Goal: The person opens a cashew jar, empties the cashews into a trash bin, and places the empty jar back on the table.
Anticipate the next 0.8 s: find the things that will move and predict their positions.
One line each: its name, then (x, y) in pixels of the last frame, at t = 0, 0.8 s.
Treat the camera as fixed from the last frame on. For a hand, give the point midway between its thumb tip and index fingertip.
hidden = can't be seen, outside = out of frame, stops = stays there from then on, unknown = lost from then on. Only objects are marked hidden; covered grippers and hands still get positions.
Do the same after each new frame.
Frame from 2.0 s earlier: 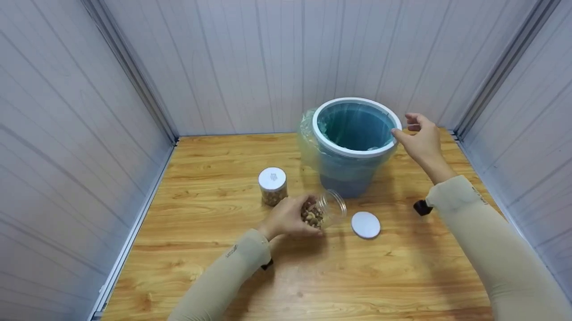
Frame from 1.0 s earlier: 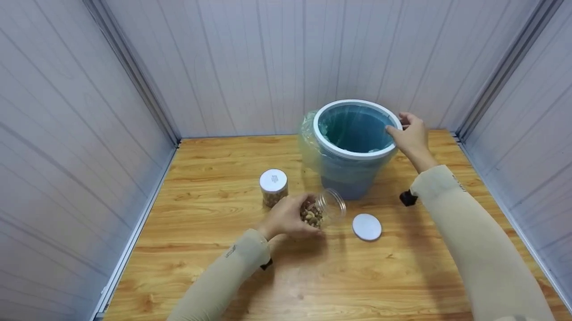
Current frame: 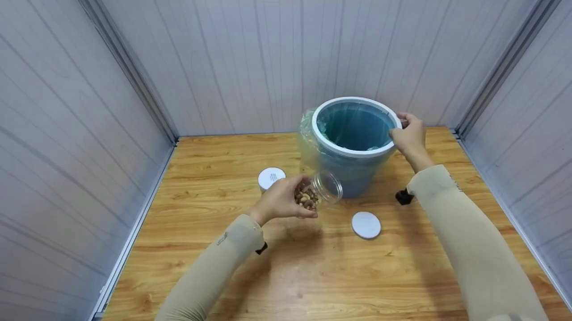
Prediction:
open clear plastic jar: (318, 191) (315, 174)
left hand: (313, 196) (310, 180)

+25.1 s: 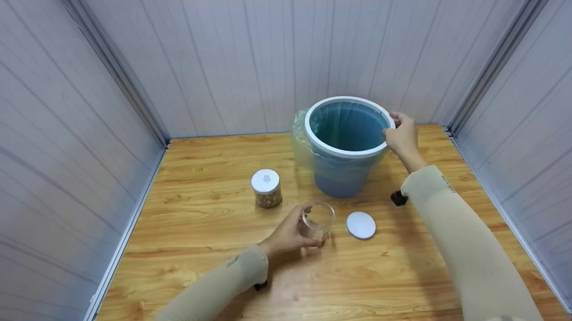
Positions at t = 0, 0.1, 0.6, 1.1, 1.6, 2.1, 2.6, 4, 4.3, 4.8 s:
left hand: (315, 220) (315, 220) (312, 221) (310, 223) (309, 224) (299, 225) (292, 221) (266, 200) (262, 197) (260, 192)

